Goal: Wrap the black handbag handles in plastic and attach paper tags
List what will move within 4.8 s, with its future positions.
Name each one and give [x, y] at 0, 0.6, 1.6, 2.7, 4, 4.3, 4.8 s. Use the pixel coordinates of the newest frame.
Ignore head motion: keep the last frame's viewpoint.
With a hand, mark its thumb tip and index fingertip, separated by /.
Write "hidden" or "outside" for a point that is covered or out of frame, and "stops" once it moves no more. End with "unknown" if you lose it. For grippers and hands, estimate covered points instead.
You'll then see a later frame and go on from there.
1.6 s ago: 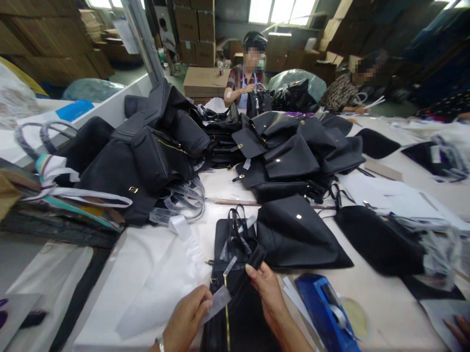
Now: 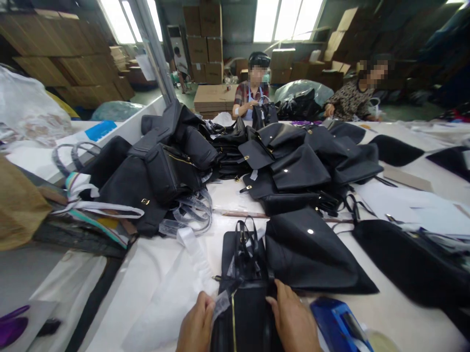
black backpack with gold zipper and straps: [246, 298] [248, 298] [243, 295] [240, 291] [251, 304] stops
short clear plastic sleeve: [221, 304] [225, 315] [226, 303] [218, 279] [222, 277] stops
short clear plastic sleeve: hidden hidden hidden [177, 269] [238, 338] outside [241, 327]
left hand: [213, 301]/[212, 312] [218, 306]/[218, 316] [204, 282]/[210, 269] [177, 270]/[173, 284] [180, 288]/[180, 287] [181, 319]/[174, 290] [239, 329]/[232, 332]
right hand: [266, 297]/[270, 289] [227, 302]/[230, 307] [234, 278]/[239, 286] [227, 266]/[231, 269] [312, 350]/outside outside [250, 327]/[250, 329]

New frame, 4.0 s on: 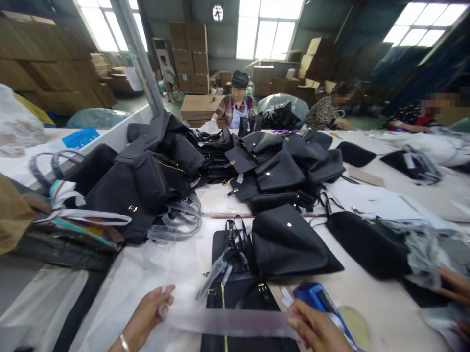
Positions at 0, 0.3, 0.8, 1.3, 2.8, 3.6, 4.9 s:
black backpack with gold zipper and straps: [239, 293] [239, 293] [239, 293] [239, 293] [238, 290] [239, 287] [238, 277]
short clear plastic sleeve: [211, 277] [211, 277] [211, 277] [211, 277] [211, 277] [211, 277] [218, 268]
short clear plastic sleeve: [228, 322] [211, 347] [230, 311] [220, 321] [208, 312] [220, 315] [221, 275]
left hand: [172, 287]/[172, 286] [174, 313]/[166, 288] [229, 313]/[223, 317] [219, 316]/[215, 321] [211, 307]/[209, 315] [223, 300]/[224, 316] [216, 261]/[219, 264]
right hand: [290, 319]/[291, 329] [250, 336]/[249, 344] [238, 310]/[238, 313] [231, 303]/[234, 324] [249, 273]/[248, 280] [233, 286]/[235, 288] [229, 267]/[233, 276]

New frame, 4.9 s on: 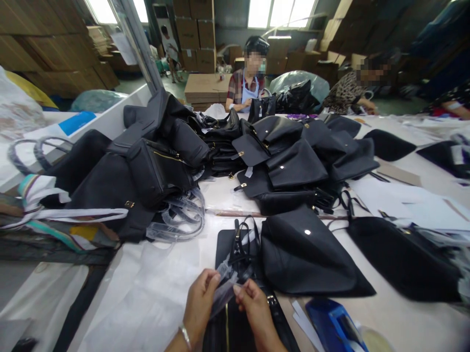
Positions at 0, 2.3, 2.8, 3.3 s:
black backpack with gold zipper and straps: [244, 296] hidden outside outside

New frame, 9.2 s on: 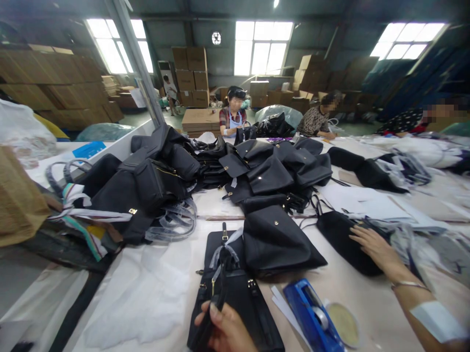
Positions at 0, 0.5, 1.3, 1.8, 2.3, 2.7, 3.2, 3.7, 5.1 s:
long clear plastic sleeve: hidden hidden [201, 350] [203, 350] [222, 338] outside outside [200, 342] outside
right hand: [212, 315]/[207, 314] [216, 325]/[204, 316] [212, 315]/[210, 316] [214, 328]/[209, 328] [228, 329]/[223, 327] [210, 350]/[206, 346] [204, 341]/[204, 330] [212, 312]/[214, 306] [215, 325]/[215, 320]

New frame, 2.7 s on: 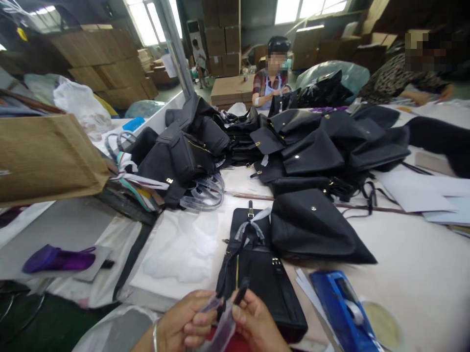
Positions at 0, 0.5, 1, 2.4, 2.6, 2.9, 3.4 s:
black backpack with gold zipper and straps: [257, 274] [257, 270] [256, 270] [256, 277] [254, 276] [253, 272] [251, 266]
long clear plastic sleeve: [222, 330] [221, 320] [228, 301] [216, 346] [209, 341] [226, 310] [220, 303]
left hand: [218, 302]/[222, 308] [235, 291]/[230, 304] [225, 309]/[229, 295] unknown
right hand: [239, 313]/[233, 306] [232, 302]/[232, 293] [240, 281]/[241, 275] [243, 293]/[242, 288] [237, 297]/[237, 292] [234, 294]/[235, 289] [233, 285]/[234, 286]

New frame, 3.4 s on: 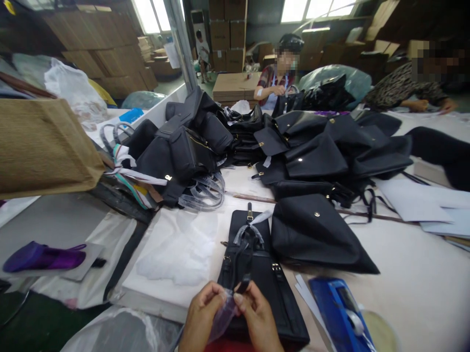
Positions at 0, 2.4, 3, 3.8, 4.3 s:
black backpack with gold zipper and straps: [256, 274] [262, 262] [262, 253] [258, 254] [264, 249]
long clear plastic sleeve: [222, 313] [235, 291] [239, 285] [239, 279] hidden
left hand: [226, 293]/[226, 301] [236, 276]/[232, 288] [234, 272]/[233, 283] [233, 267]/[233, 277] unknown
right hand: [238, 294]/[237, 294] [249, 270]/[253, 277] [250, 263]/[252, 273] [251, 265]/[252, 275] [253, 246]/[247, 247]

